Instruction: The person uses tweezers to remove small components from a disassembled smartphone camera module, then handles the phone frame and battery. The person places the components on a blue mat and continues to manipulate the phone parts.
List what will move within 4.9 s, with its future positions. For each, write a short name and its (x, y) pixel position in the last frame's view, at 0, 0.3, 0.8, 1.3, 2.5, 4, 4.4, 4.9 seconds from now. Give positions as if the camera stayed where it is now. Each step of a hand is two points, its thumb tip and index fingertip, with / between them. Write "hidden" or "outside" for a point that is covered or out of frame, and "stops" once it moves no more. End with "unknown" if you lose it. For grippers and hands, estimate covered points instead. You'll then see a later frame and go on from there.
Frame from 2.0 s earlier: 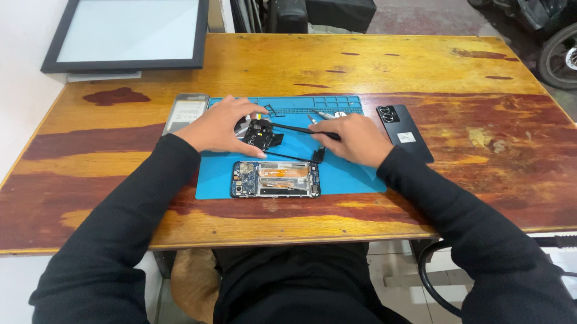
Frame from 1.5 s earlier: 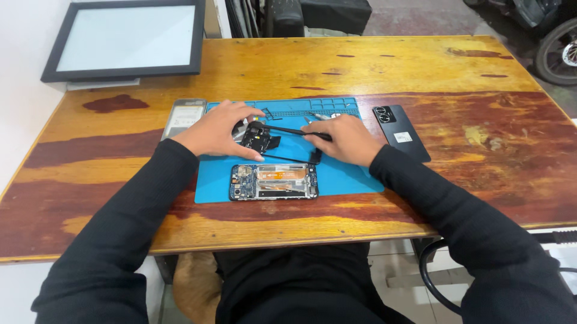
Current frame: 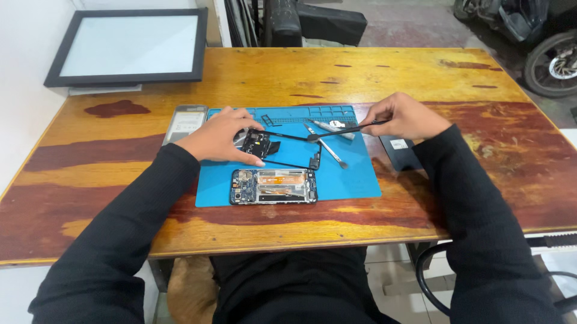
black phone mid-frame: (280, 149) (280, 147) (278, 143) (275, 140) (275, 141) (274, 141) (275, 144) (276, 85)
black cleaning brush: (346, 131) (352, 129) (350, 139) (334, 143) (297, 149) (280, 143) (277, 156) (293, 123)
left hand: (258, 169)/(260, 132) (258, 167)/(259, 131) (260, 166)/(256, 124) (259, 166)/(252, 124) (258, 129)/(253, 136) (256, 122)/(246, 140) (258, 129)/(253, 138) (239, 95)/(265, 92)
right hand: (368, 133)/(362, 130) (373, 129)/(367, 127) (370, 136)/(369, 137) (352, 144)/(352, 144) (323, 151)/(312, 142) (299, 149)/(292, 136) (297, 160)/(298, 151) (313, 133)/(314, 122)

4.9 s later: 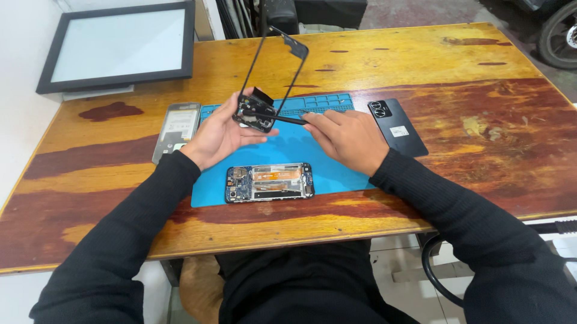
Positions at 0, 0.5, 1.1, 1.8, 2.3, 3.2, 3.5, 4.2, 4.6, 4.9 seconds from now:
black phone mid-frame: (270, 81) (268, 79) (268, 78) (251, 119) (240, 119) (262, 102) (266, 109) (271, 111) (273, 113) (276, 113)
black cleaning brush: (287, 120) (283, 132) (290, 131) (321, 128) (306, 134) (298, 141) (295, 144) (309, 140) (296, 145) (308, 141)
left hand: (231, 93)/(258, 89) (239, 97)/(277, 104) (236, 97)/(273, 103) (214, 87)/(226, 123) (227, 98)/(220, 105) (261, 130)/(261, 123) (261, 139)/(263, 131) (264, 142)/(263, 140) stops
right hand: (308, 129)/(308, 118) (303, 141)/(302, 132) (308, 135)/(319, 138) (332, 129)/(347, 126) (316, 134)/(329, 131) (307, 144)/(318, 142) (305, 146)/(315, 143) (319, 144)/(335, 140) (305, 148)/(316, 144) (316, 144)/(330, 140)

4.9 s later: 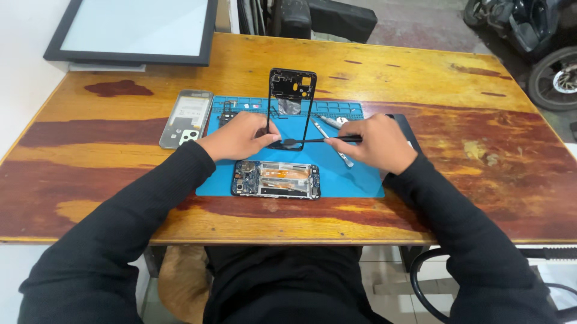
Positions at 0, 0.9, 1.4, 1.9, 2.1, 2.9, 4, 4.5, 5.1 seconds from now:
black phone mid-frame: (291, 109) (291, 106) (288, 105) (289, 108) (291, 109) (287, 104) (306, 146) (336, 179) (374, 80)
black cleaning brush: (321, 140) (325, 142) (329, 137) (340, 142) (334, 146) (338, 136) (326, 130) stops
left hand: (279, 137)/(275, 137) (278, 137)/(276, 136) (281, 147)/(282, 136) (289, 148)/(283, 149) (290, 148)/(285, 148) (288, 147)/(283, 146) (283, 123)/(287, 101) (304, 164)/(314, 132) (303, 195)/(312, 167)
right hand: (330, 144)/(343, 141) (333, 146)/(347, 140) (339, 140)/(351, 136) (349, 147)/(373, 144) (343, 151)/(369, 149) (347, 141)/(372, 138) (319, 164)/(319, 110) (310, 196)/(298, 153) (356, 112)/(374, 75)

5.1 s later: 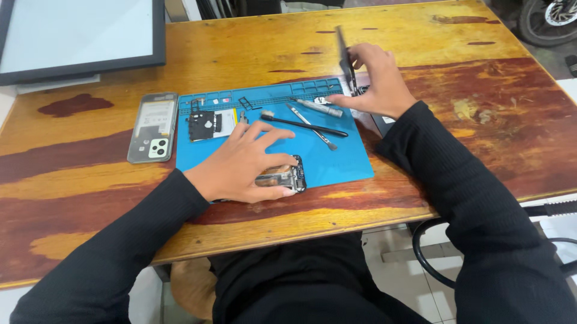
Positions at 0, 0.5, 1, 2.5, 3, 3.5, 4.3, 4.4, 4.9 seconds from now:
black phone mid-frame: (347, 65) (305, 117) (286, 129) (198, 101) (198, 100) (206, 99) (202, 95) (202, 94) (197, 94)
black motherboard cover plate: (202, 124) (202, 124) (202, 124) (202, 124) (202, 124) (206, 126) (216, 128) stops
left hand: (285, 198)/(292, 167) (288, 184)/(276, 159) (265, 158)/(259, 108) (173, 126)/(158, 98) (172, 126)/(159, 99) (209, 153)/(209, 115) (212, 151)/(209, 119) (214, 144)/(207, 107) (192, 118)/(171, 82)
right hand: (333, 101)/(346, 59) (305, 147)/(313, 99) (291, 161)/(299, 103) (302, 146)/(305, 115) unknown

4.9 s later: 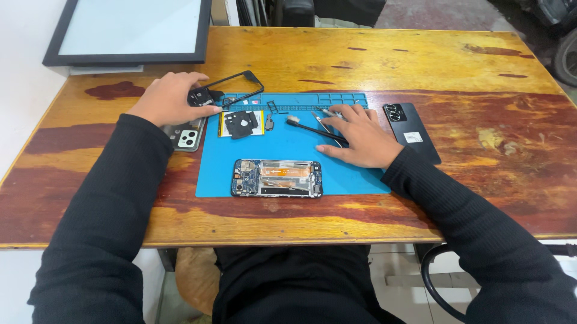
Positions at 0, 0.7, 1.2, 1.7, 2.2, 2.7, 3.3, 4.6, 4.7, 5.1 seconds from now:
black phone mid-frame: (225, 91) (268, 118) (265, 115) (259, 115) (235, 92) (238, 94) (242, 93) (249, 93) stops
black motherboard cover plate: (240, 124) (245, 119) (243, 119) (236, 116) (214, 95) (220, 98) (225, 95) hidden hidden hidden
silver precision screwdriver: (327, 112) (327, 112) (327, 112) (327, 112) (327, 112) (327, 112) (327, 112) (340, 117) (341, 116) (345, 129)
left hand: (219, 114)/(203, 78) (251, 139)/(250, 100) (249, 140)/(247, 101) (237, 138)/(240, 97) (218, 118)/(216, 76) (221, 120)/(221, 85) (224, 116)/(229, 76) (262, 143)/(265, 119) stops
right hand: (321, 151)/(325, 122) (321, 151)/(326, 122) (321, 150)/(325, 121) (321, 150)/(326, 122) (320, 150)/(325, 120) (321, 151)/(325, 121) (321, 151)/(325, 120) (343, 126)/(349, 116) (342, 126)/(349, 117) (351, 133)/(356, 126)

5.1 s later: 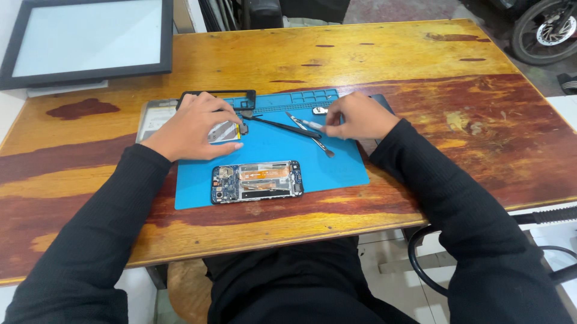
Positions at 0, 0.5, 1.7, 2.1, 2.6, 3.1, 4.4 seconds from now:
small black and silver speaker module: (322, 111) (327, 111) (330, 112) (329, 113) (331, 115) (335, 122) (335, 124)
right hand: (328, 131)/(331, 123) (331, 118)/(331, 109) (326, 117)/(322, 108) (323, 119)/(324, 108) (324, 112)/(323, 108) (325, 111)/(327, 111) (325, 110)/(326, 106)

